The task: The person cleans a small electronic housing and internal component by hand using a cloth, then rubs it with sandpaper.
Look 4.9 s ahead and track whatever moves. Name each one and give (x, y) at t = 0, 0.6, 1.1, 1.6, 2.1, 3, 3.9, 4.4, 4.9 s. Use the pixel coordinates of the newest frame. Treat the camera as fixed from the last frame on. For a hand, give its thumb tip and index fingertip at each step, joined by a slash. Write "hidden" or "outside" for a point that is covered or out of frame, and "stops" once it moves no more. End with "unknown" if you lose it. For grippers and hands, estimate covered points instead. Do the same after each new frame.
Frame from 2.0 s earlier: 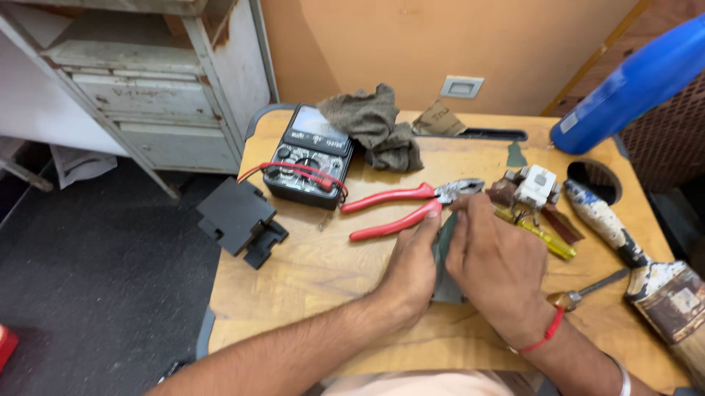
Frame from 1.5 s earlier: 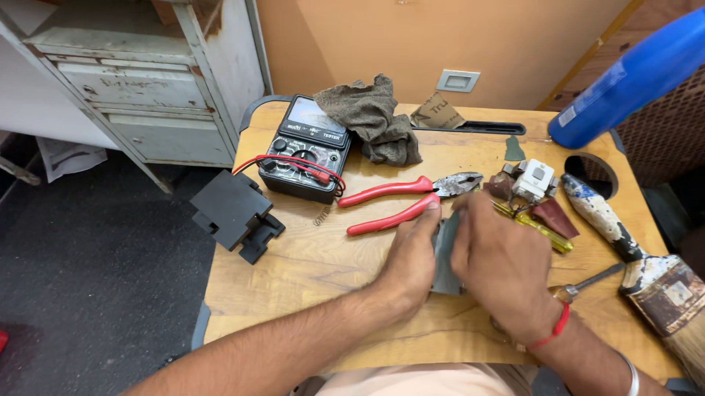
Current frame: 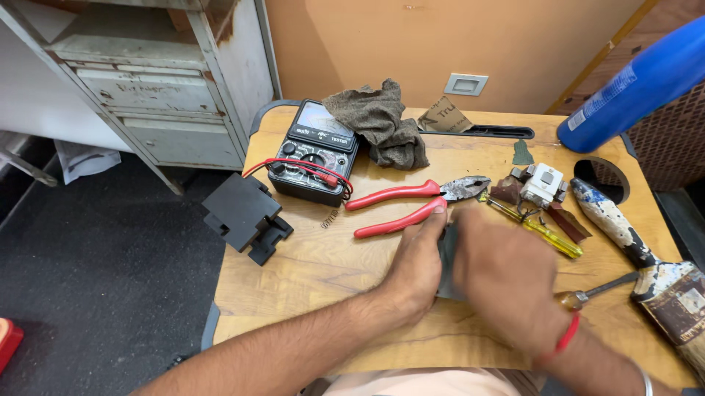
dark green sandpaper piece: (448, 246) (468, 222) (452, 246) (450, 247) (470, 221) (441, 260) (473, 222) (443, 252) (456, 242)
right hand: (469, 228)/(468, 215) (477, 217)/(476, 204) (466, 220)/(466, 214) (463, 226)/(464, 220) (477, 209)/(478, 201) (456, 243)/(457, 234) (480, 218)/(482, 212) (465, 238)/(465, 226) (465, 223)/(468, 218)

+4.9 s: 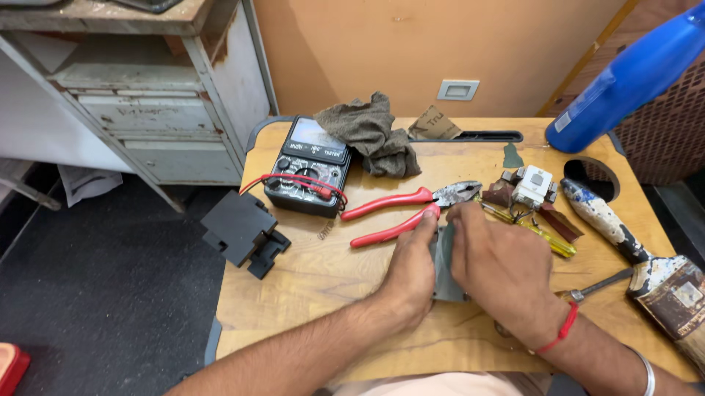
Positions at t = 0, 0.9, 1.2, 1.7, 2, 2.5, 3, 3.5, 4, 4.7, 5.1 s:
grey metal housing plate: (446, 266) (442, 264) (447, 268) (444, 248) (440, 238) (464, 180) (446, 188) (454, 228) (447, 232) (455, 242) (449, 240)
dark green sandpaper piece: (448, 242) (442, 247) (452, 234) (513, 252) (516, 231) (550, 236) (528, 251) (468, 198) (452, 214) (468, 204) (458, 214)
left hand: (427, 211)/(456, 225) (424, 211)/(451, 219) (420, 212)/(447, 216) (399, 199)/(467, 212) (398, 192)/(465, 198) (407, 153)/(483, 135) (393, 144)/(467, 128) (421, 179)/(473, 188) (421, 187)/(466, 193) (429, 193)/(469, 206) (426, 190)/(463, 206)
right hand: (456, 224)/(459, 218) (455, 227)/(456, 218) (458, 218)/(459, 211) (515, 234)/(509, 198) (531, 230)/(518, 195) (561, 241)/(557, 224) (538, 249)/(551, 221) (466, 194)/(478, 184) (457, 211)/(464, 203) (468, 194)/(479, 189) (465, 199)/(476, 195)

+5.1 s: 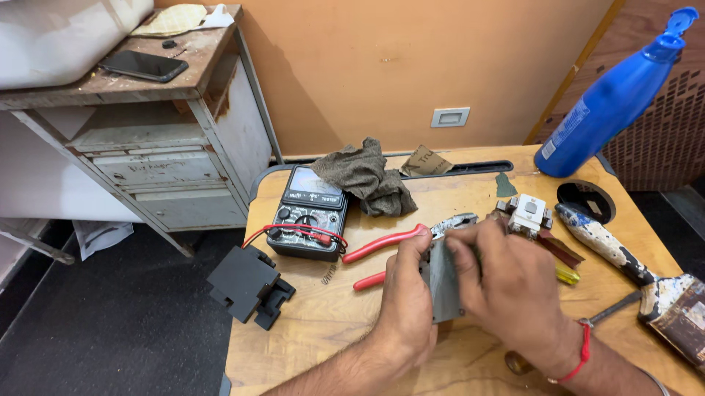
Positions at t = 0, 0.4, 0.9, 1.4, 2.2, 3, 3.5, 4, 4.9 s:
grey metal housing plate: (444, 282) (454, 295) (454, 294) (454, 293) (449, 283) (450, 278) (449, 281) (446, 280) (442, 278)
dark green sandpaper piece: (449, 256) (459, 255) (457, 251) (458, 253) (523, 275) hidden hidden hidden (460, 249)
left hand: (418, 233)/(455, 246) (420, 241)/(466, 254) (424, 241)/(465, 249) (424, 243)/(461, 253) (417, 225)/(475, 241) (423, 226)/(474, 242) (424, 228)/(475, 244) (420, 226)/(471, 243) (402, 230)/(454, 234)
right hand: (455, 242)/(464, 237) (457, 237)/(464, 233) (460, 235)/(463, 229) (461, 240)/(464, 231) (527, 246)/(529, 202) (548, 289)/(553, 237) (563, 302)/(560, 248) (537, 296)/(527, 245) (448, 263)/(455, 245)

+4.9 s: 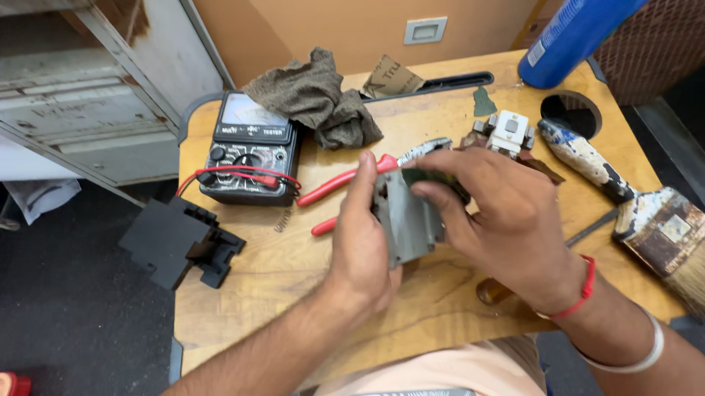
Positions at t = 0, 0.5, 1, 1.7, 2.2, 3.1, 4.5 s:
grey metal housing plate: (409, 217) (402, 213) (411, 226) (409, 227) (409, 227) (412, 229) (417, 239)
dark green sandpaper piece: (427, 179) (410, 213) (419, 177) (407, 202) (405, 205) (413, 181) (411, 180)
left hand: (358, 162)/(423, 163) (360, 160)/(416, 165) (369, 167)/(412, 173) (373, 169)/(410, 182) (371, 170)/(415, 177) (375, 176)/(418, 182) (369, 177)/(422, 188)
right hand: (414, 198)/(421, 174) (416, 198)/(422, 187) (422, 170)/(430, 161) (420, 165)/(426, 158) (418, 164)/(424, 157) (423, 158)/(430, 153) (421, 162)/(428, 158)

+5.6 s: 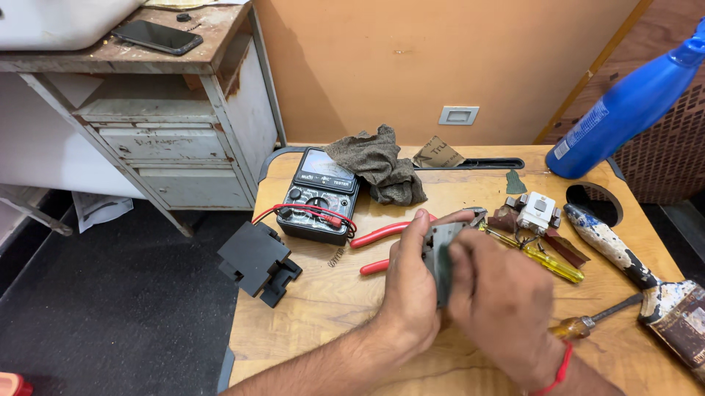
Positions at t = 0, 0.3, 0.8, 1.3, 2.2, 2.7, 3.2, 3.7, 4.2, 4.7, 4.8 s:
left hand: (415, 216)/(468, 216) (415, 217)/(469, 217) (415, 219)/(466, 215) (412, 216)/(458, 206) (411, 219)/(464, 211) (413, 221)/(463, 213) (418, 218)/(468, 215) (419, 222)/(466, 218) stops

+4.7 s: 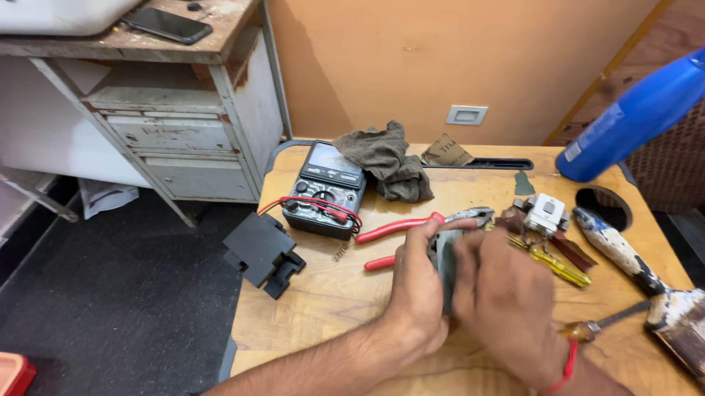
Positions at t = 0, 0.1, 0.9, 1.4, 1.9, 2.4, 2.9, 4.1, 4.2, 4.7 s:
grey metal housing plate: (445, 268) (445, 264) (449, 274) (449, 271) (448, 272) (447, 260) (451, 247) (481, 242) (489, 232) (486, 206)
dark green sandpaper piece: (448, 262) (445, 271) (452, 268) (455, 254) (456, 255) (461, 253) (436, 286) (567, 235) (575, 231) (585, 255)
left hand: (427, 221)/(474, 222) (425, 220)/(473, 220) (430, 221)/(477, 229) (432, 219)/(473, 231) (431, 219)/(476, 231) (427, 212)/(476, 220) (424, 207)/(479, 211) (421, 172)/(514, 184) (425, 161)/(525, 174) (427, 153)/(508, 155)
right hand: (461, 247)/(470, 244) (459, 247)/(469, 244) (461, 252)/(469, 249) (461, 242)/(471, 241) (461, 246)/(469, 244) (461, 253)/(468, 252) (456, 262)/(460, 258) (571, 249)/(566, 231) (579, 247)/(573, 228) (592, 262)/(591, 244)

